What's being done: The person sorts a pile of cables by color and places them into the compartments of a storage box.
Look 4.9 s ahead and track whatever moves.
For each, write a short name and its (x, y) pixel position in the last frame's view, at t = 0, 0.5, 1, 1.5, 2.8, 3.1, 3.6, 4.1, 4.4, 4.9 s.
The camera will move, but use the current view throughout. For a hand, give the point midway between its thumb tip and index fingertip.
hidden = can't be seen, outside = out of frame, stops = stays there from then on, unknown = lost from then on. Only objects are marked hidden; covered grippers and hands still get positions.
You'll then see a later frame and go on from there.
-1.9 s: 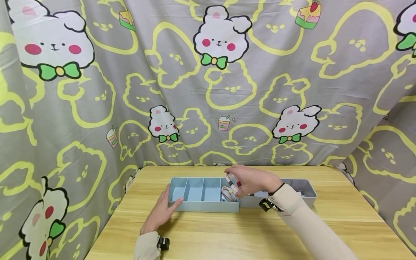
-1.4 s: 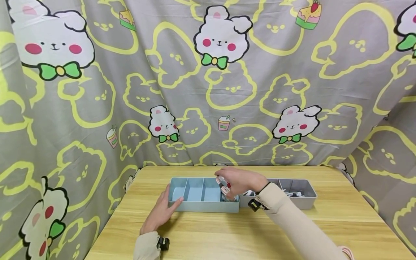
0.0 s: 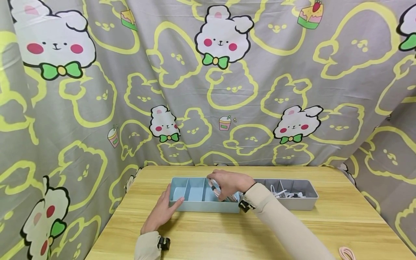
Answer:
coiled white cable with red tie: (215, 188) (215, 188) (215, 188) (214, 188) (213, 189) (213, 190) (211, 196) stops
right hand: (212, 189) (212, 189) (212, 190) (211, 190) (210, 191) (210, 191) (210, 190) (211, 190) (212, 189) (221, 187)

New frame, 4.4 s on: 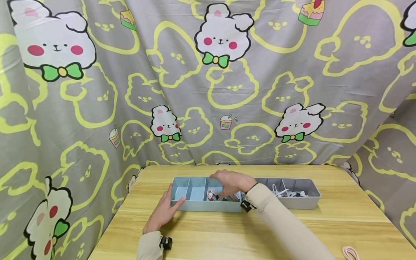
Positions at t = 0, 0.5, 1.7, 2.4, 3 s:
right hand: (214, 188) (222, 186) (253, 186) (277, 191) (299, 198)

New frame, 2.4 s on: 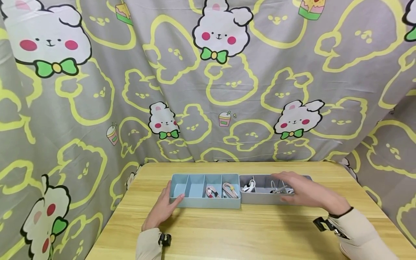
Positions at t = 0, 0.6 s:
right hand: (276, 189) (297, 195)

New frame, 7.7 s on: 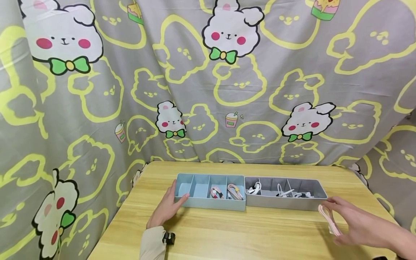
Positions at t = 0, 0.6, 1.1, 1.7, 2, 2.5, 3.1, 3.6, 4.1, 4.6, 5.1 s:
coiled pale pink cable: (329, 220) (315, 209) (304, 204) (289, 195) (282, 191) (272, 187) (256, 184) (245, 182) (237, 182) (229, 182) (221, 181)
right hand: (330, 223) (315, 215) (303, 208) (288, 199) (281, 195) (271, 192) (254, 187) (243, 185) (235, 185) (228, 187) (219, 185)

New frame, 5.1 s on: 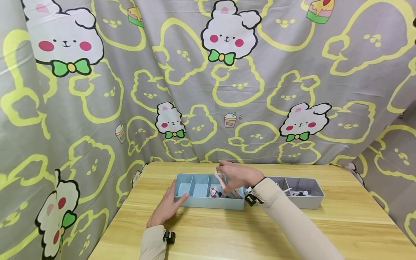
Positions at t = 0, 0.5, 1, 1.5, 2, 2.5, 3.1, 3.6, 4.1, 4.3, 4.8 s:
coiled pale pink cable: (220, 181) (211, 181) (205, 183) (203, 184) (202, 184) (201, 185) (202, 185) (201, 185) (197, 190) stops
right hand: (218, 184) (209, 187) (204, 189) (202, 188) stops

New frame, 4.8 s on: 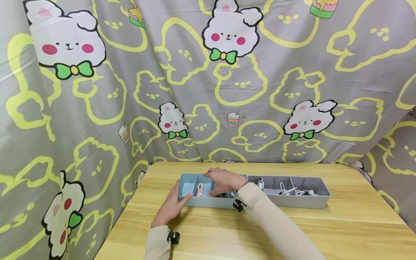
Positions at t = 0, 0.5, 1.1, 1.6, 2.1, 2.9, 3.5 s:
right hand: (206, 187) (214, 185) (231, 183) (246, 184) (266, 189) (302, 203) (326, 219)

